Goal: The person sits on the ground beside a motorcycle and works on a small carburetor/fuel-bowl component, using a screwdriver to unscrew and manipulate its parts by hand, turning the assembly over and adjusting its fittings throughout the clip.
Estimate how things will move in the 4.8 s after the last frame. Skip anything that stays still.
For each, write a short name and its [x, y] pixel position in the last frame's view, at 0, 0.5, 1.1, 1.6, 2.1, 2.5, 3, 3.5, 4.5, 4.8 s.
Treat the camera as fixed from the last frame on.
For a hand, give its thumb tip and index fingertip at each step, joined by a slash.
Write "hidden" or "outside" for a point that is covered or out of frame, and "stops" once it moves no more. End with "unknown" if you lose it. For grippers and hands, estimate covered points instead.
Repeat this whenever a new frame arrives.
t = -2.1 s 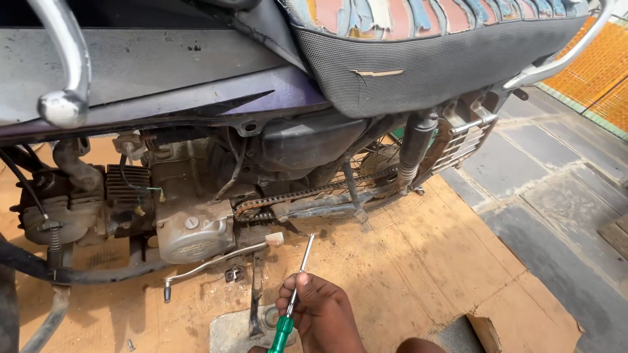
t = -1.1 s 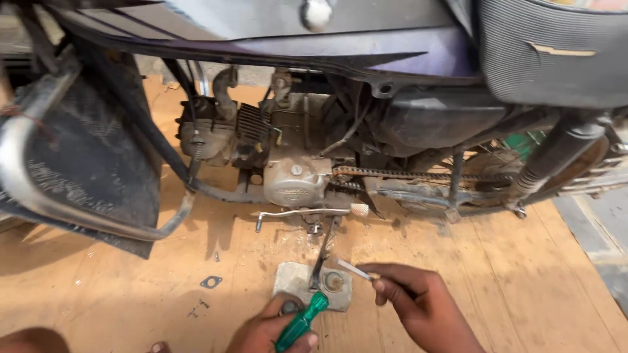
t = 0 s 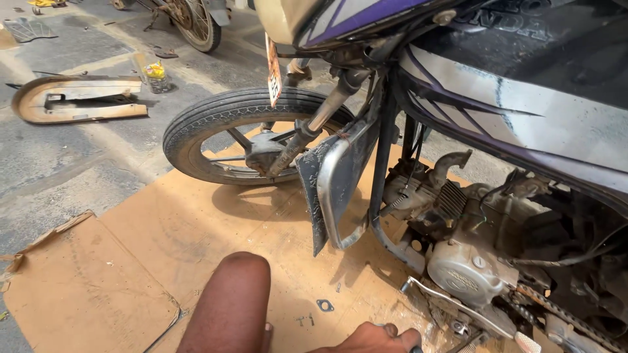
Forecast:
metal carburetor with orange float: [412, 350] outside outside outside outside outside outside outside outside outside

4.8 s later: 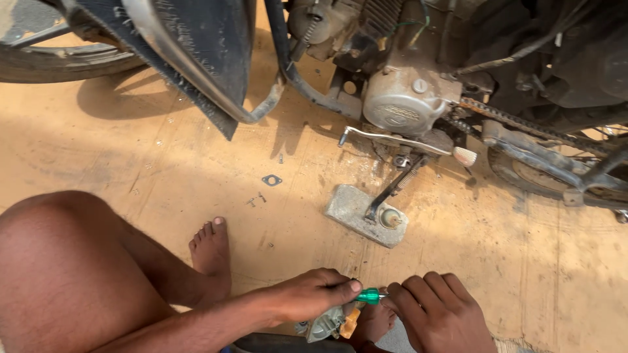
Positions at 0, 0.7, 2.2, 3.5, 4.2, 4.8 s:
green-handled screwdriver: [377, 296] [371, 295] [353, 261] [258, 133] [294, 171] [349, 213]
metal carburetor with orange float: [327, 322] [334, 277] [316, 299] [247, 193] [290, 248] [320, 280]
left hand: [363, 292]/[356, 307] [356, 305]/[349, 282] [333, 263]/[341, 268] [233, 144]/[262, 167] [257, 178]/[293, 207] [312, 214]/[336, 235]
right hand: [403, 307]/[396, 289] [398, 303]/[390, 291] [392, 257]/[389, 240] [276, 171]/[269, 162] [371, 263]/[384, 259] [356, 291]/[350, 279]

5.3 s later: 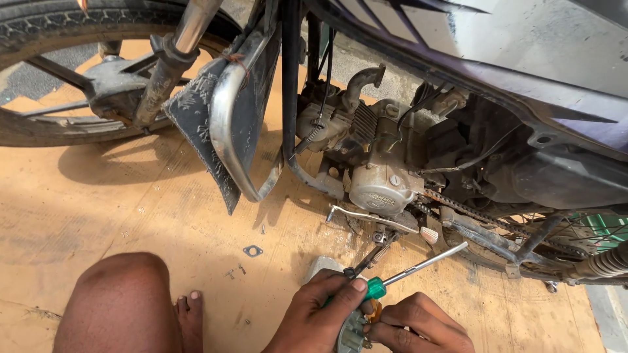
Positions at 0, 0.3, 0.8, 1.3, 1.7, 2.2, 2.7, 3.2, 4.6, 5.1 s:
green-handled screwdriver: [383, 284] [386, 285] [395, 291] [412, 326] [398, 304] [399, 295] [390, 279] [386, 277] [452, 283] [451, 326]
metal carburetor with orange float: [352, 330] [356, 330] [362, 330] [370, 338] [365, 340] [368, 331] [366, 325] [366, 322] [369, 329] [366, 330]
left hand: [355, 282]/[368, 295] [361, 284]/[370, 296] [370, 290]/[374, 302] [386, 313]/[381, 319] [376, 301]/[383, 311] [372, 288]/[383, 302] [362, 274]/[375, 288] [360, 276]/[372, 287] [374, 309]/[382, 293] [347, 284]/[381, 292]
right hand: [376, 345]/[370, 327] [379, 348]/[373, 330] [381, 347]/[378, 330] [384, 350]/[392, 332] [380, 351]/[396, 339] [372, 346]/[377, 328] [393, 335]/[405, 312] [408, 338]/[407, 310] [455, 274]/[430, 283] [450, 298]/[442, 334]

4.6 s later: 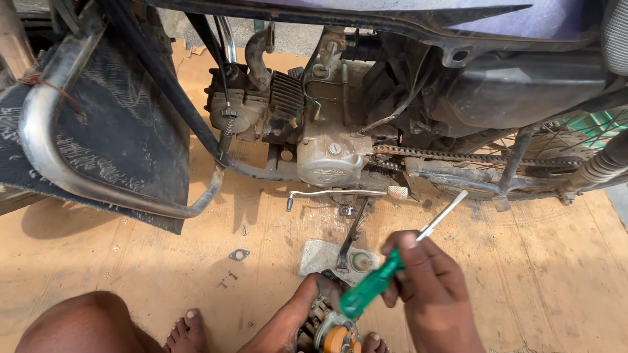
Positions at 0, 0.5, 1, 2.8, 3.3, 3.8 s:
green-handled screwdriver: [403, 253] [417, 298] [392, 310] hidden hidden [283, 310]
metal carburetor with orange float: [330, 325] [331, 324] [329, 323] [240, 270] [186, 282] [210, 286]
left hand: [327, 304]/[343, 279] [301, 281]/[343, 278] [333, 322]/[337, 293] [234, 274]/[259, 320] [209, 312]/[162, 243] [223, 325]/[188, 232]
right hand: [403, 243]/[381, 260] [411, 268]/[410, 309] [383, 326]/[381, 311] outside unknown

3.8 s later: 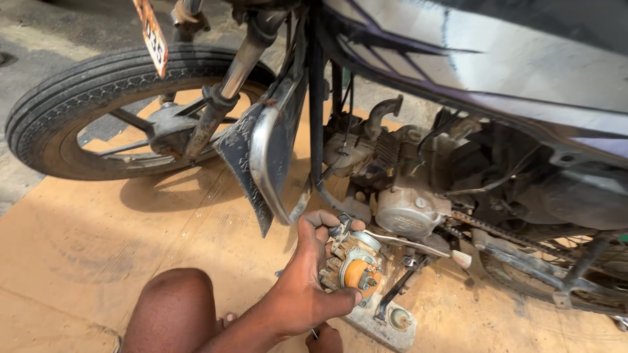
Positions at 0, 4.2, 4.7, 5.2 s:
green-handled screwdriver: [314, 333] [446, 339] [431, 350] [392, 326]
metal carburetor with orange float: [350, 266] [391, 283] [385, 291] [376, 294]
left hand: [357, 296]/[338, 223] [368, 319]/[423, 294] [367, 323]/[420, 303] [374, 333]/[413, 291]
right hand: [314, 352]/[315, 337] [439, 352]/[446, 350] [403, 332]/[399, 325] [383, 330]/[383, 308]

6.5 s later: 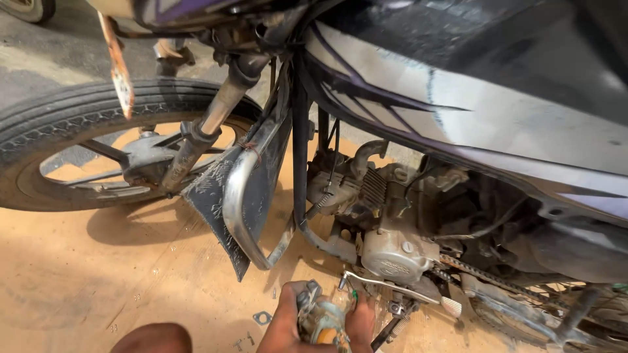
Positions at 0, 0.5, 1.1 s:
metal carburetor with orange float: [322, 320] [310, 305] [310, 285]
left hand: [327, 332]/[309, 286] [315, 322]/[303, 269] [318, 310]/[304, 257]

